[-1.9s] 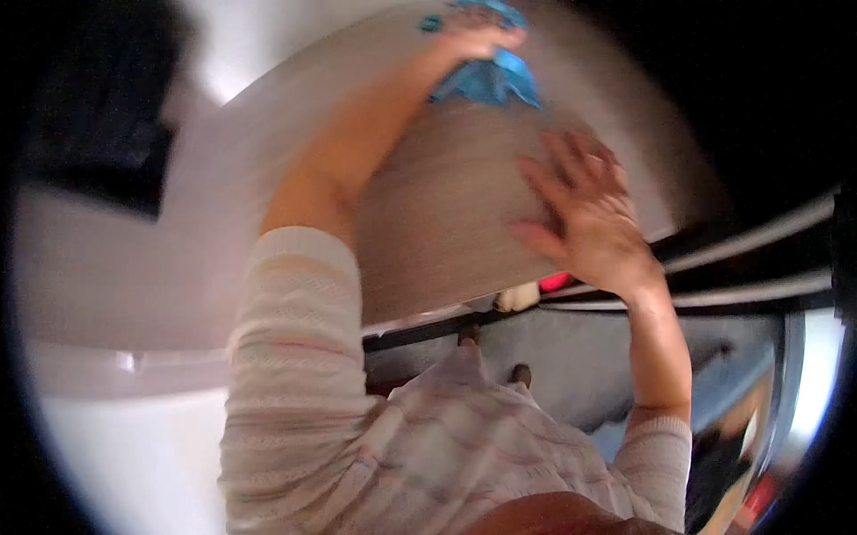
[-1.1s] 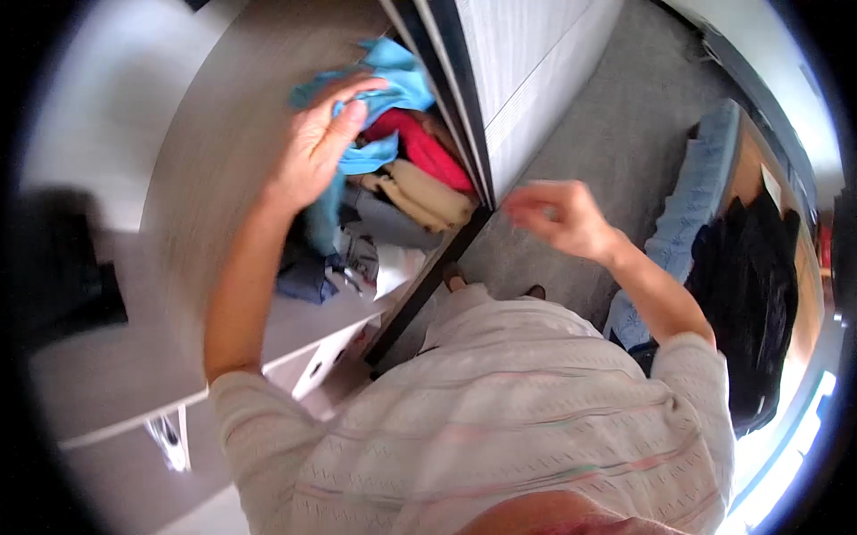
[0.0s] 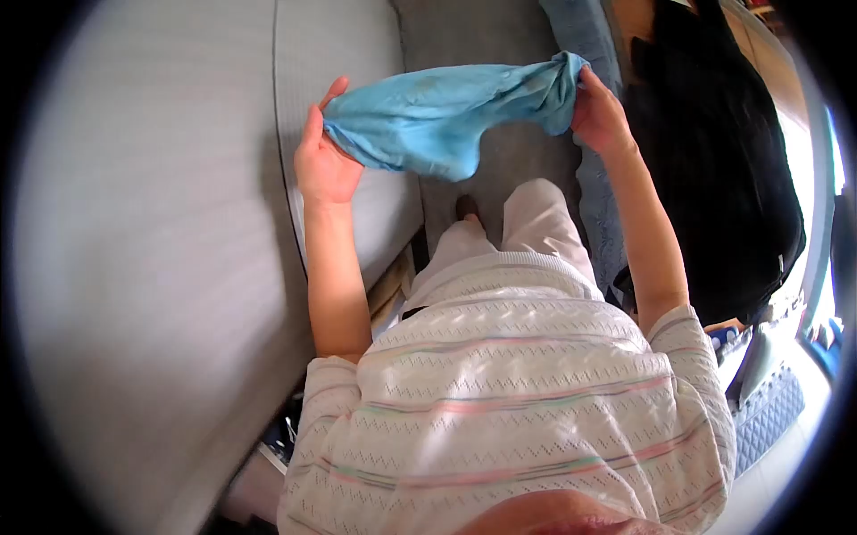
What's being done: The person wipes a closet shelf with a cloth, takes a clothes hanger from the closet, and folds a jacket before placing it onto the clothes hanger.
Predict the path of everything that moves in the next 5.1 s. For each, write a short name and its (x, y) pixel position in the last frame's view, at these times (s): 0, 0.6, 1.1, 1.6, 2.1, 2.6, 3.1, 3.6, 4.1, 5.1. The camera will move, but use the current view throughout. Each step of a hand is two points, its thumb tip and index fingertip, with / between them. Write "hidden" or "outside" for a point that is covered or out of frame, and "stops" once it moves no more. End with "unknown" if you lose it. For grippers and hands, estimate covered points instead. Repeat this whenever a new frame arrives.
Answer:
light blue cloth: (453, 114) outside outside outside outside outside outside stops
left hand: (312, 107)/(347, 83) outside outside outside outside outside outside outside outside outside
right hand: (584, 69)/(559, 67) outside outside unknown

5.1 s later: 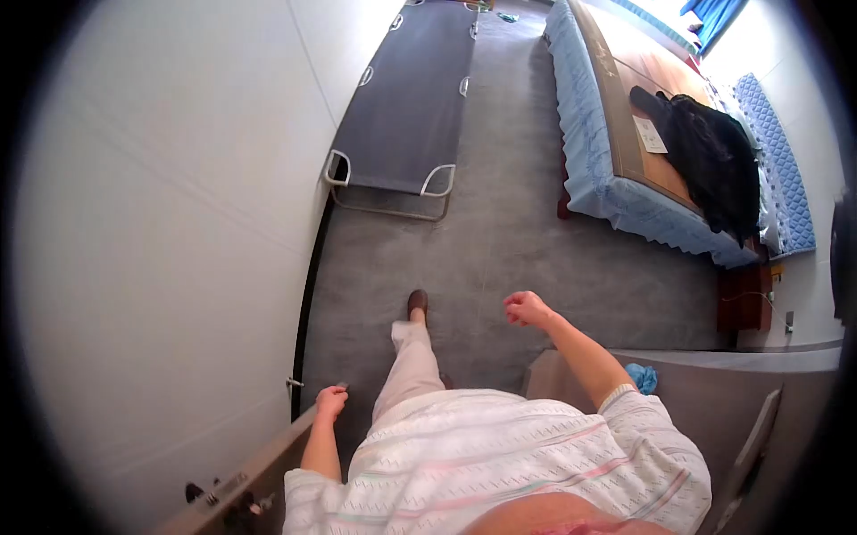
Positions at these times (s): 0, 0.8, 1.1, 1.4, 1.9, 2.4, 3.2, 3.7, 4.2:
light green cloth: (477, 7) (477, 7) (477, 7) (477, 7) (477, 7) (477, 7) (481, 8) (497, 1) outside
teal cloth: (508, 17) (508, 17) (508, 17) (508, 17) (508, 17) (508, 17) (506, 17) (517, 3) outside
left hand: (345, 396)/(345, 393) (457, 103)/(455, 106) (444, 90)/(440, 95) (454, 21)/(452, 25) outside outside (482, 10)/(484, 11) outside outside
right hand: (511, 310)/(506, 307) (595, 167)/(592, 169) (574, 68)/(572, 71) (567, 51)/(566, 55) (567, 22)/(566, 25) outside (511, 19)/(513, 21) (521, 5)/(521, 6) outside

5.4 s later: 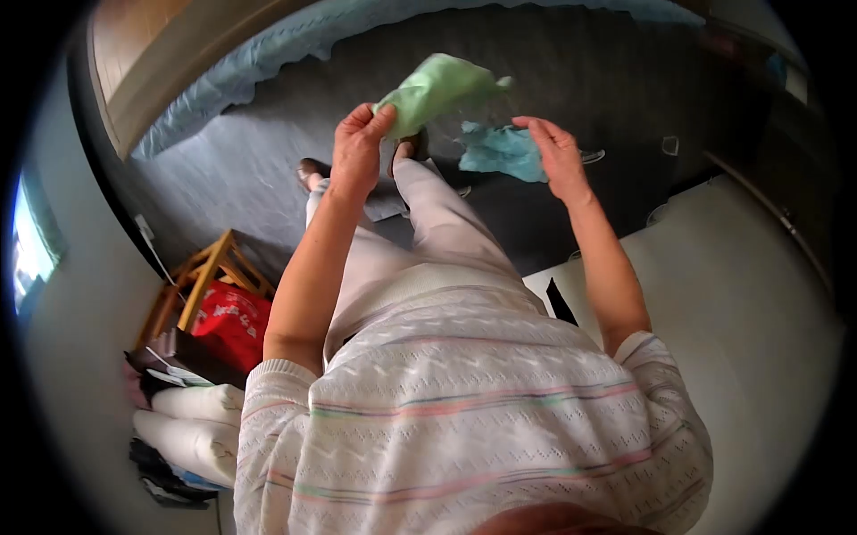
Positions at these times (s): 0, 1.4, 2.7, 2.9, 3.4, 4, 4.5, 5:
light green cloth: (437, 91) (728, 83) (790, 77) hidden hidden hidden hidden hidden
teal cloth: (503, 151) (703, 143) (785, 74) (785, 74) (785, 74) hidden hidden hidden
left hand: (392, 109)/(397, 110) (724, 65)/(720, 65) (786, 65)/(784, 64) unknown
right hand: (530, 124)/(515, 125) (736, 157)/(733, 154) (795, 83)/(789, 78) (772, 56)/(761, 50) unknown

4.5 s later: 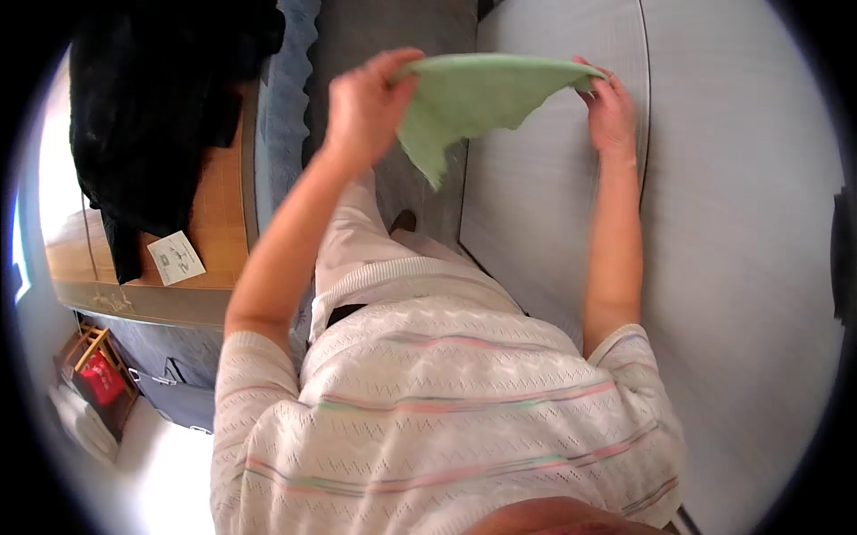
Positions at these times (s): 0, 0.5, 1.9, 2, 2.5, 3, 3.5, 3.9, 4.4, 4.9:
light green cloth: (479, 99) outside outside outside outside (743, 50) (759, 204) outside (751, 49) outside
left hand: (414, 80)/(417, 53) outside unknown
right hand: (595, 71)/(589, 66) outside unknown

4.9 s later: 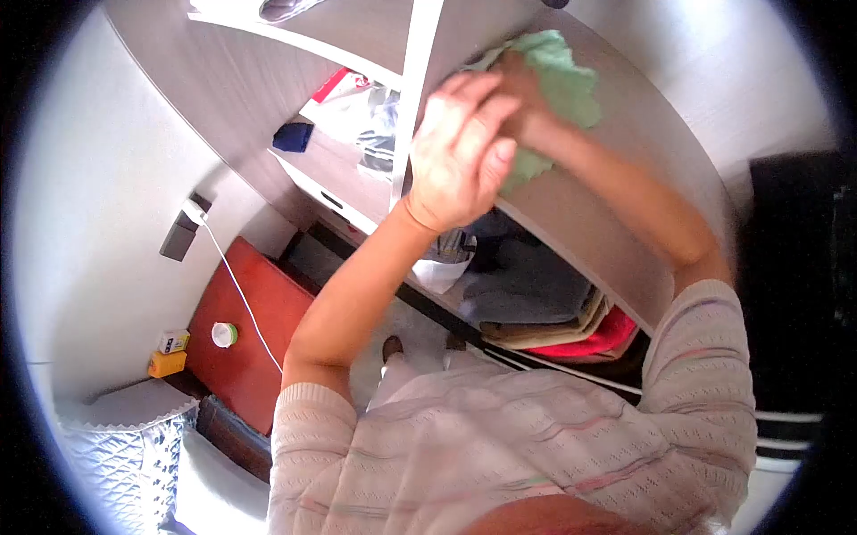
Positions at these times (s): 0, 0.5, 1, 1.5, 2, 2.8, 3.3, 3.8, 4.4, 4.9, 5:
light green cloth: (546, 96) (581, 204) (567, 116) (683, 174) (686, 217) (513, 236) (675, 307) (538, 102) (478, 36) (419, 77) (433, 63)
left hand: (505, 135)/(506, 98) (382, 174)/(396, 146) (469, 78)/(473, 63) (388, 93)/(386, 78) (342, 114)/(342, 98) (394, 126)/(398, 111) (394, 129)/(396, 114) (391, 125)/(393, 110) (381, 125)/(382, 111) (379, 132)/(382, 123) (377, 131)/(381, 122)
right hand: (477, 94)/(483, 75) (537, 234)/(544, 176) (566, 100)/(569, 78) (688, 171)/(688, 173) (692, 221)/(695, 225) (524, 234)/(554, 214) (669, 305)/(672, 315) (525, 84)/(532, 71) (452, 34)/(455, 35) (405, 51)/(410, 52) (415, 37)/(418, 41)

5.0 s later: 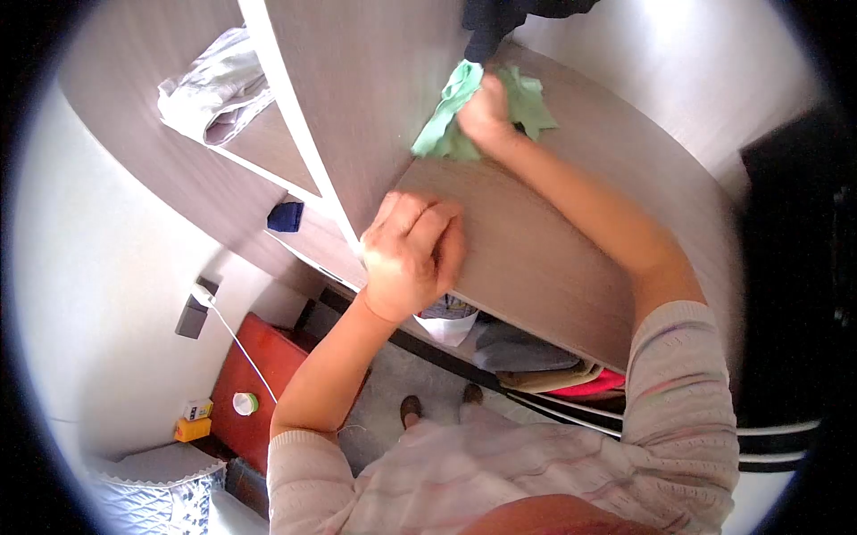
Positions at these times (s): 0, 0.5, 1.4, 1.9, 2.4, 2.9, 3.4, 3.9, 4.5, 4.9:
light green cloth: (479, 111) (520, 62) (486, 271) (434, 253) (657, 378) (614, 494) (577, 489) (588, 476) (616, 298) (562, 197)
left hand: (446, 220)/(454, 209) (439, 218)/(450, 204) (374, 340)/(371, 334) (407, 353)/(410, 346) (519, 420)/(522, 417) (581, 483)/(584, 451) (548, 500)/(560, 484) (540, 490)/(549, 457) (581, 374)/(604, 299) (599, 246)/(578, 179)
right hand: (454, 80)/(457, 85) (494, 42)/(499, 40) (460, 293)/(455, 242) (412, 270)/(417, 222) (654, 385)/(664, 357) (655, 496)/(657, 473) (629, 466)/(614, 451) (619, 488)/(609, 461) (693, 361)/(714, 332) (686, 369)/(703, 341)

